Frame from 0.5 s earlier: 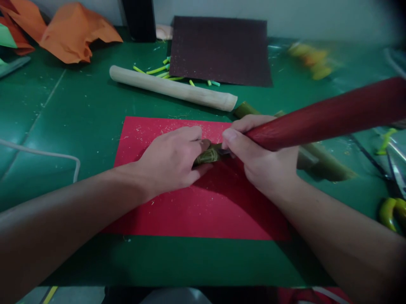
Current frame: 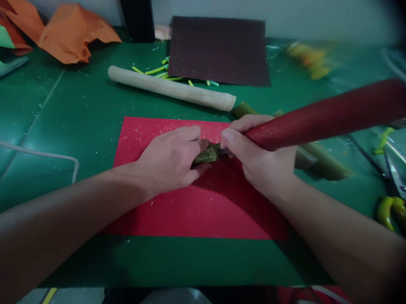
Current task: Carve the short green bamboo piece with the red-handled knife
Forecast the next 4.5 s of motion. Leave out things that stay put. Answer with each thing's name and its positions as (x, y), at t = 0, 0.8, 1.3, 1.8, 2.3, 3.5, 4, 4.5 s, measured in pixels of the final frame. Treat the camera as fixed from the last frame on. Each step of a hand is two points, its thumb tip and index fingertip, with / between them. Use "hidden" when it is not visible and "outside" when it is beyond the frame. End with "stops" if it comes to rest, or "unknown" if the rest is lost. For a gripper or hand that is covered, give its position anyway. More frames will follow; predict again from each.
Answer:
red-handled carving knife: (294, 129) (293, 133) (290, 138) (270, 154) hidden (166, 97) (166, 114) (165, 131)
short green bamboo piece: (204, 156) (204, 157) (212, 159) (212, 159) (212, 159) (207, 146) (212, 145) (213, 143)
left hand: (207, 161)/(203, 154) (208, 163)/(203, 155) (231, 131)/(238, 118) (265, 169)/(266, 138) unknown
right hand: (222, 130)/(229, 148) (220, 137)/(228, 156) (210, 139)/(225, 150) (209, 146)/(229, 154) (231, 135)/(233, 133) (206, 153)/(206, 145) (207, 151)/(207, 142) (207, 151)/(199, 129)

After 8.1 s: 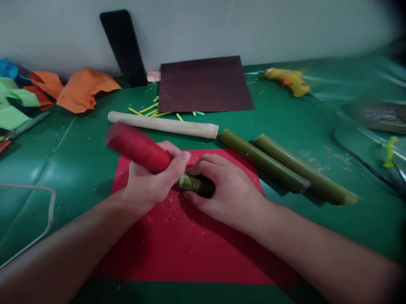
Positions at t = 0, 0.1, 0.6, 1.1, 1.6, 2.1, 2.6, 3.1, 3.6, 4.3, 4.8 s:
red-handled carving knife: (147, 153) (146, 149) (161, 157) (154, 154) (159, 153) (148, 154) (155, 154) (144, 150) (152, 153) (152, 165) (160, 167)
short green bamboo piece: (190, 182) (189, 183) (195, 184) (196, 179) (195, 180) (194, 180) (196, 179) (194, 177) (195, 177) (199, 178) (210, 184)
left hand: (184, 154)/(180, 166) (183, 150)/(180, 163) (190, 164)/(180, 182) (191, 156)/(183, 168) (189, 158)/(179, 177) (187, 150)/(181, 163) (189, 158)/(180, 177) (183, 147)/(177, 165) (186, 155)/(178, 173) (193, 164)/(188, 177) (206, 173)/(193, 181)
right hand: (190, 189)/(188, 179) (190, 189)/(189, 179) (190, 188)/(190, 178) (194, 183)/(192, 174) (193, 186)/(191, 175) (194, 185)/(191, 176) (194, 184)/(193, 176) (194, 181)/(191, 172) (194, 182)/(191, 171) (193, 182)/(189, 172) (194, 182)/(190, 174)

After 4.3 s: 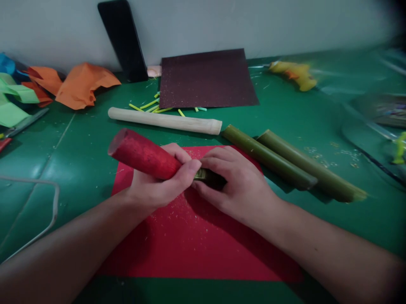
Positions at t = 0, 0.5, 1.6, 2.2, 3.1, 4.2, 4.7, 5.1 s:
red-handled carving knife: (154, 161) (163, 164) (151, 159) (158, 165) (177, 146) (161, 144) (172, 147) (175, 150)
short green bamboo piece: (202, 175) (214, 181) (201, 175) (206, 177) (202, 182) (196, 182) (198, 183) (200, 184)
left hand: (197, 160)/(192, 174) (211, 169)/(197, 178) (193, 159)/(190, 173) (201, 167)/(197, 178) (199, 156)/(185, 174) (195, 149)/(183, 172) (200, 157)/(183, 178) (202, 160)/(184, 180)
right hand: (196, 179)/(192, 169) (197, 179)/(192, 171) (196, 179)/(191, 170) (197, 179)/(192, 172) (195, 184)/(196, 177) (197, 187)/(195, 179) (191, 186)/(190, 178) (190, 187)/(190, 179)

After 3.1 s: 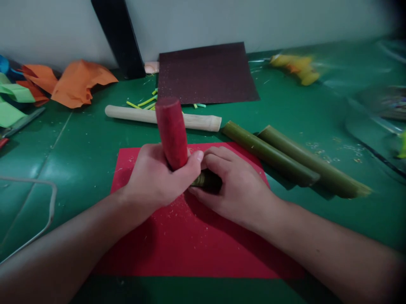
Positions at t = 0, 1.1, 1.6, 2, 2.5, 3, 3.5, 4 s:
red-handled carving knife: (175, 144) (158, 141) (169, 145) (173, 147) (141, 145) (130, 148) (138, 146) (139, 146)
short green bamboo piece: (201, 180) (195, 180) (197, 181) (199, 183) (186, 180) (177, 173) (179, 176) (183, 175)
left hand: (198, 153)/(184, 172) (193, 146)/(181, 170) (198, 155)/(181, 176) (201, 157)/(183, 178) (180, 139)/(172, 160) (167, 137)/(162, 162) (170, 141)/(164, 168) (171, 144)/(165, 166)
right hand: (194, 182)/(195, 175) (196, 185)/(194, 177) (190, 185)/(188, 176) (189, 186)/(189, 177) (184, 184)/(188, 178) (180, 181)/(181, 172) stops

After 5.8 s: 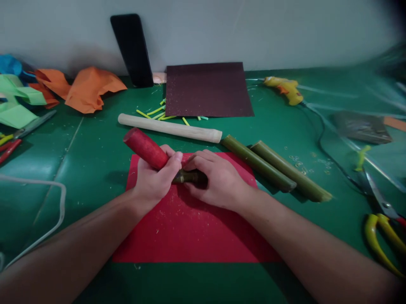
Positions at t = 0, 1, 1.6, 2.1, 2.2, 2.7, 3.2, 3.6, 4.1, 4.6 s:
red-handled carving knife: (152, 154) (158, 151) (145, 169) (165, 156) (167, 156) (161, 154) (164, 154) (168, 157) (165, 154) (170, 159)
short green bamboo piece: (186, 177) (191, 177) (190, 176) (194, 175) (195, 176) (193, 173) (194, 174) (196, 174) stops
left hand: (179, 153)/(175, 167) (184, 152)/(177, 165) (182, 157)/(178, 171) (191, 156)/(181, 174) (192, 158)/(182, 175) (192, 157)/(187, 166) (193, 156)/(183, 173) (195, 158)/(184, 172) (193, 155)/(183, 174) (195, 163)/(185, 175)

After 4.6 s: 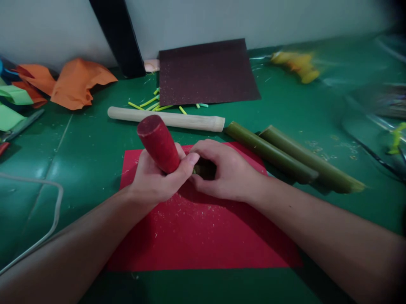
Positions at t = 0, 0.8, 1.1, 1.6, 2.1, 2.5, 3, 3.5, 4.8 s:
red-handled carving knife: (164, 152) (108, 170) (137, 158) (152, 156) (110, 163) (113, 163) (114, 161) (108, 146) (153, 144)
short green bamboo piece: (198, 170) (187, 166) (189, 166) (194, 167) (187, 171) (187, 164) (190, 176) (178, 175) (188, 174)
left hand: (194, 155)/(182, 170) (181, 141)/(171, 161) (182, 146)/(175, 169) (188, 150)/(181, 163) (142, 136)/(159, 154) (146, 137)/(161, 153) (146, 135)/(161, 154) (139, 122)/(150, 143) (181, 146)/(169, 168)
right hand: (192, 174)/(187, 165) (188, 172)/(188, 163) (188, 172)/(188, 164) (189, 172)/(193, 167) (189, 172)/(189, 156) (190, 170)/(179, 155) (199, 177)/(175, 161) (190, 177)/(181, 158) (184, 182)/(186, 169)

